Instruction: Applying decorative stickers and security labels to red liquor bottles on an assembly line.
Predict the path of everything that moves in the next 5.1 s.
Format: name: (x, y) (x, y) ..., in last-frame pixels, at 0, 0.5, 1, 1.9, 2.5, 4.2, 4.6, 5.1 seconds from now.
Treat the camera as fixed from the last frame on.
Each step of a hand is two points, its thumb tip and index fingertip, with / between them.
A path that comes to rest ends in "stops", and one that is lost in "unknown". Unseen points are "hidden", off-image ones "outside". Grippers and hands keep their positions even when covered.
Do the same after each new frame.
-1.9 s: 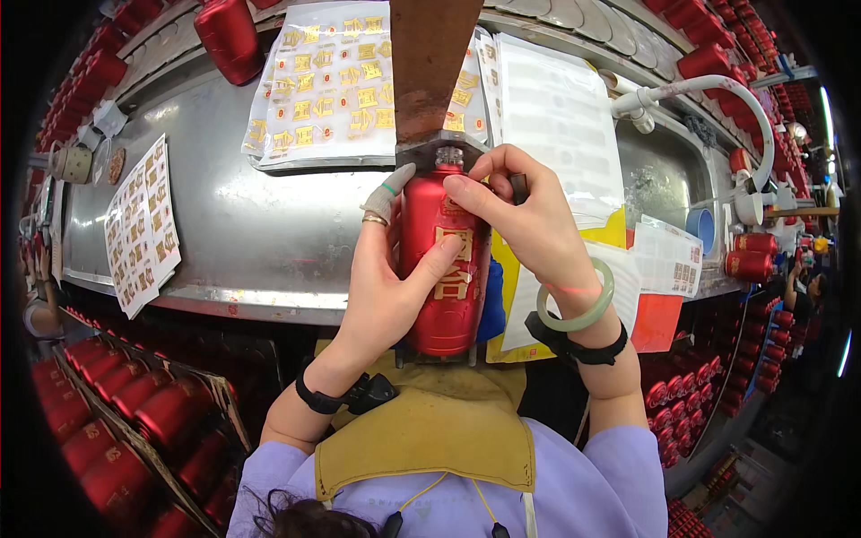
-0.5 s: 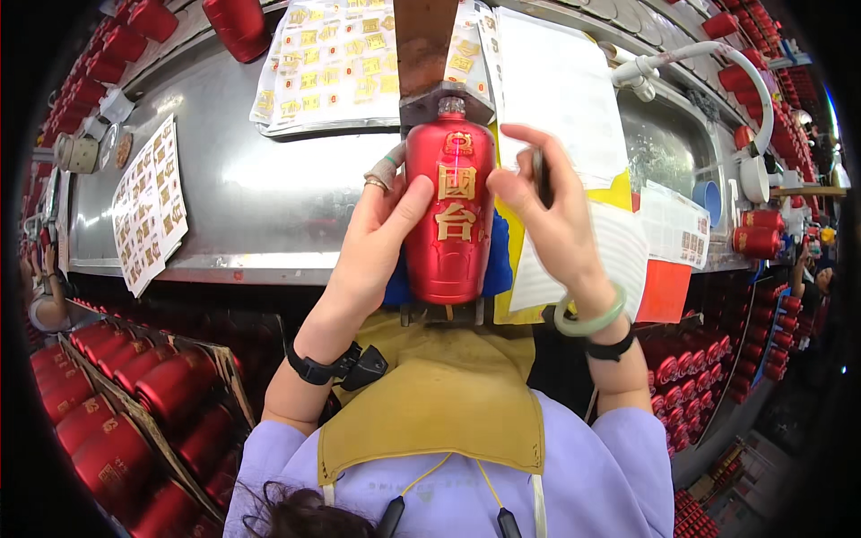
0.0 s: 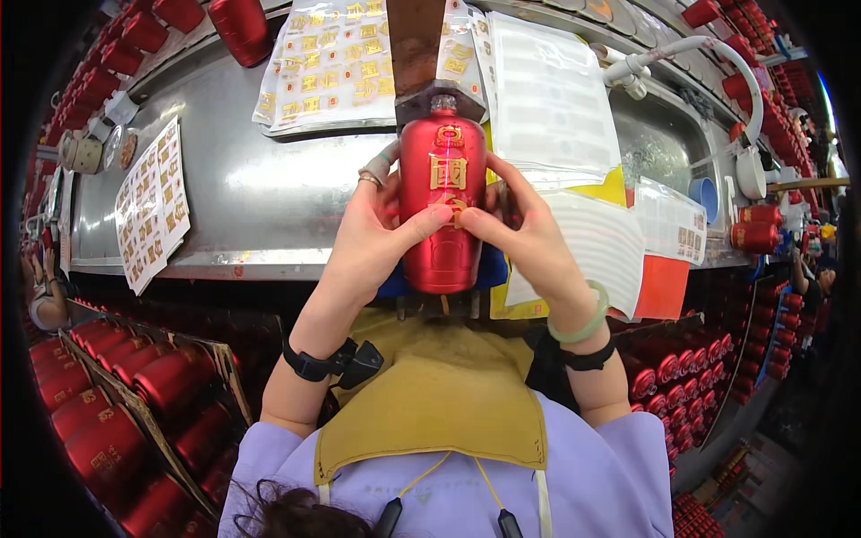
dark green squeegee card: (503, 199) (523, 129) (494, 140) (448, 243) (516, 176) hidden hidden hidden
large translucent cover sheet: (552, 101) (552, 101) (552, 101) (552, 101) (552, 101) (563, 54) (707, 256) (703, 280)
left hand: (448, 208)/(410, 145) (467, 197)/(421, 142) (465, 206)/(419, 144) (389, 171)/(409, 155) (416, 196)/(383, 125) (327, 245)/(357, 159) (306, 217)/(350, 149) (303, 197)/(338, 144)
right hand: (464, 213)/(481, 162) (536, 121)/(538, 67) (438, 163)/(467, 119) (474, 263)/(457, 251) (523, 179)/(522, 151) (586, 103)/(591, 91) (734, 277)/(732, 251) (680, 290)/(678, 298)

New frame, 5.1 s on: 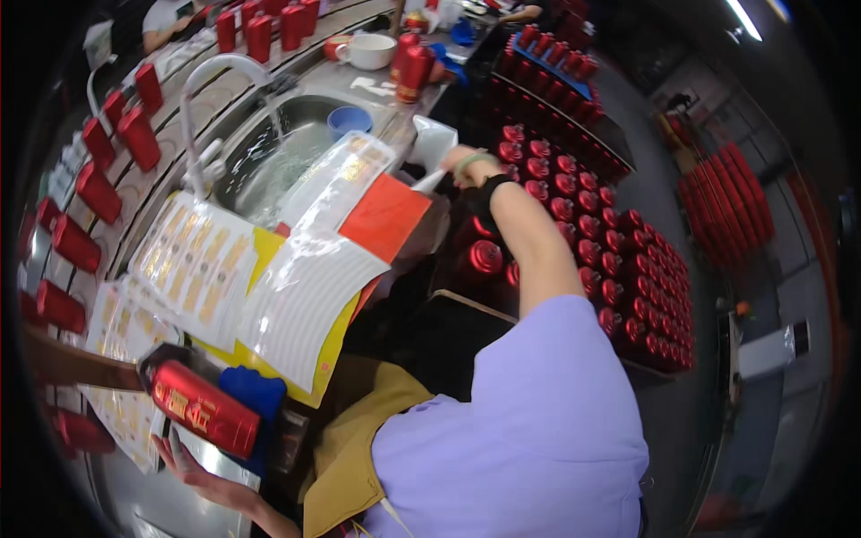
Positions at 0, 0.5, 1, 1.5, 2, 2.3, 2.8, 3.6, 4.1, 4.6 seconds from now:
dark green squeegee card: hidden hidden hidden hidden hidden hidden hidden (234, 359) (257, 365) (259, 366)
gold decal strip with green seal: (223, 278) (223, 278) (223, 278) (223, 278) (223, 278) (223, 278) (237, 252) (225, 436) (234, 420) (234, 419)
left hand: (178, 478)/(165, 433) (174, 482)/(156, 435) (182, 491)/(163, 446) (186, 488)/(168, 436) (199, 488)/(182, 442) (215, 451)/(188, 428) (201, 474)/(179, 449) (217, 454)/(200, 432) (216, 439)/(197, 422) (223, 438)/(202, 424)
right hand: (441, 172)/(450, 176) (475, 165)/(475, 161) (439, 178)/(438, 175) (342, 155)/(341, 148) (358, 168)/(340, 143) (304, 186)/(297, 172) (264, 222)/(276, 206) (232, 401)/(242, 382) (244, 393)/(252, 384) (245, 388)/(254, 386)

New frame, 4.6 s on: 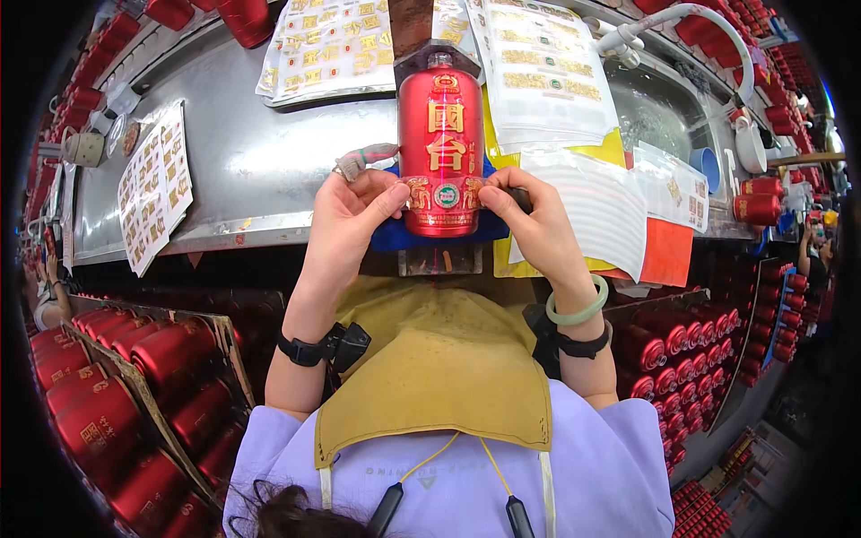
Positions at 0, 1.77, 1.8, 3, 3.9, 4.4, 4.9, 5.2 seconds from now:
dark green squeegee card: (515, 199) (517, 199) (517, 200) hidden (504, 179) (533, 170) (516, 185) (529, 187)
left hand: (404, 188)/(394, 151) (404, 191)/(391, 154) (405, 191)/(391, 153) (450, 260)/(418, 190) (434, 231)/(398, 162) (471, 238)/(485, 191) (430, 224)/(393, 152) (444, 228)/(400, 136)
right hand: (482, 192)/(483, 198) (482, 190)/(481, 197) (482, 190)/(481, 197) (440, 233)/(490, 148) (460, 187)/(478, 145) (536, 160)/(538, 129) (516, 176)/(529, 162) (532, 173)/(539, 159)

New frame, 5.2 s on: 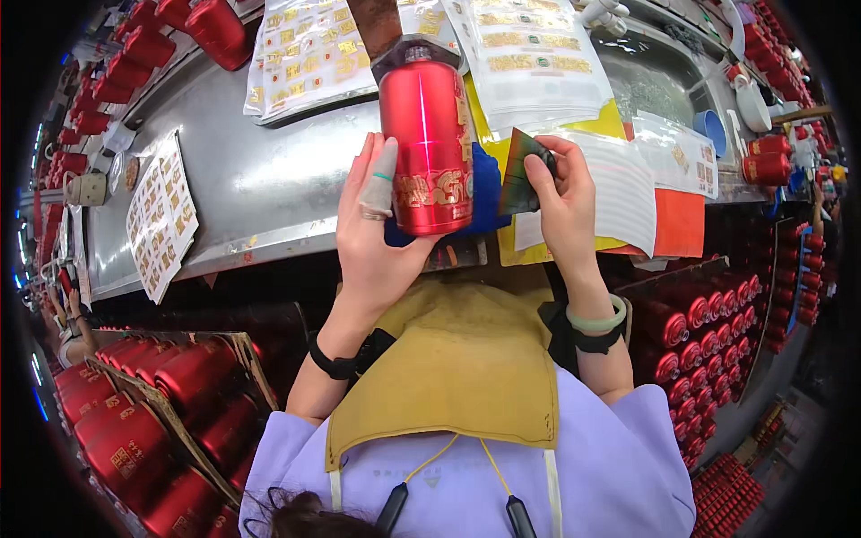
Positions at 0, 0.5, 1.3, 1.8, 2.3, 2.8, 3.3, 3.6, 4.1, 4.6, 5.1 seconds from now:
dark green squeegee card: (525, 172) (496, 192) (436, 176) (422, 239) (464, 79) (493, 41) (458, 106) (433, 168) (427, 196) (458, 141) (430, 237)
gold decal strip with green seal: (433, 187) (455, 188) (443, 187) (437, 186) (427, 189) (446, 189) (433, 193) (429, 196) (411, 194) (425, 191) (425, 191)
left hand: (443, 225)/(383, 139) (459, 231)/(394, 123) (436, 221)/(382, 157) (427, 220)/(381, 156) (428, 222)/(379, 158) (431, 228)/(424, 172) (420, 226)/(381, 163) (418, 227)/(382, 164) (426, 224)/(383, 162) (435, 223)/(376, 155) (427, 220)/(381, 154)
right hand: (526, 157)/(531, 142) (493, 180)/(500, 161) (451, 181)/(443, 166) (449, 229)/(436, 231) (470, 80)/(464, 72) (485, 48)/(489, 27) (468, 111)/(463, 97) (446, 178)/(441, 161) (452, 212)/(445, 205) (469, 151)/(465, 132) (459, 237)/(445, 242)

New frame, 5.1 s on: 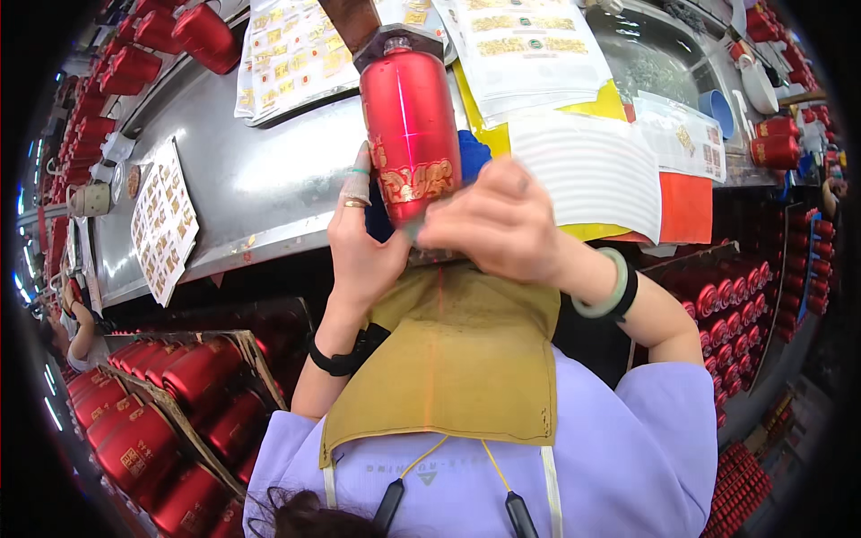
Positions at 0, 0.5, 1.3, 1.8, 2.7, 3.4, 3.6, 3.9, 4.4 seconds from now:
dark green squeegee card: (417, 229) (505, 160) (439, 176) (436, 212) (402, 235) (395, 222) (443, 12) (439, 243) (500, 217)
left hand: (419, 210)/(368, 145) (419, 217)/(412, 161) (420, 207)/(358, 147) (416, 210)/(369, 148) (425, 204)/(369, 149) (418, 217)/(369, 150) (419, 213)/(368, 145) (414, 210)/(369, 141) (433, 238)/(368, 139)
right hand: (448, 227)/(432, 234) (502, 165)/(514, 142) (478, 190)/(460, 187) (471, 212)/(451, 207) (433, 230)/(410, 219) (428, 217)/(414, 211) (450, 17)/(445, 5) (464, 254)/(443, 262) (511, 217)/(516, 203)

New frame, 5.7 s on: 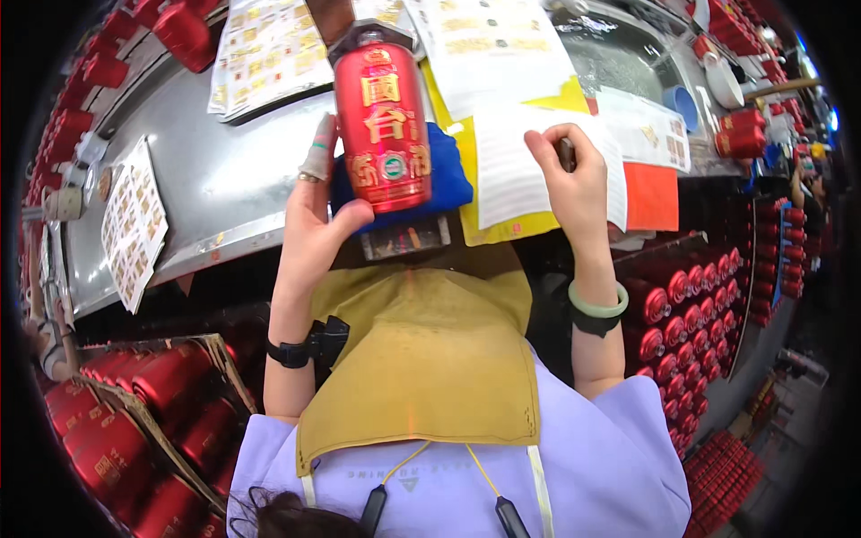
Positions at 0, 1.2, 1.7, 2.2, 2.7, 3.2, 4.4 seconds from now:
red liquor bottle: (383, 126) (375, 129) (361, 131) (384, 128) (396, 112) (369, 114) (382, 127)
dark green squeegee card: (566, 153) (664, 187) (625, 178) (573, 168) (506, 160) (444, 159) (537, 106)
gold decal strip with green seal: (391, 165) (387, 170) (362, 170) (391, 168) (399, 161) (364, 156) (388, 166)
curved translucent cover sheet: (541, 161) (613, 155) (709, 203) hidden hidden hidden hidden
left hand: (376, 200)/(331, 122) (374, 205)/(334, 136) (366, 204)/(331, 139) (383, 205)/(339, 127) (423, 165)/(377, 107) (372, 165)/(338, 115) (390, 200)/(336, 134)
right hand: (526, 139)/(542, 151) (653, 179)/(671, 176) (728, 212)/(747, 203) (691, 163)/(696, 155) (473, 150)/(474, 146) (419, 158)/(426, 149) (518, 120)/(535, 105)

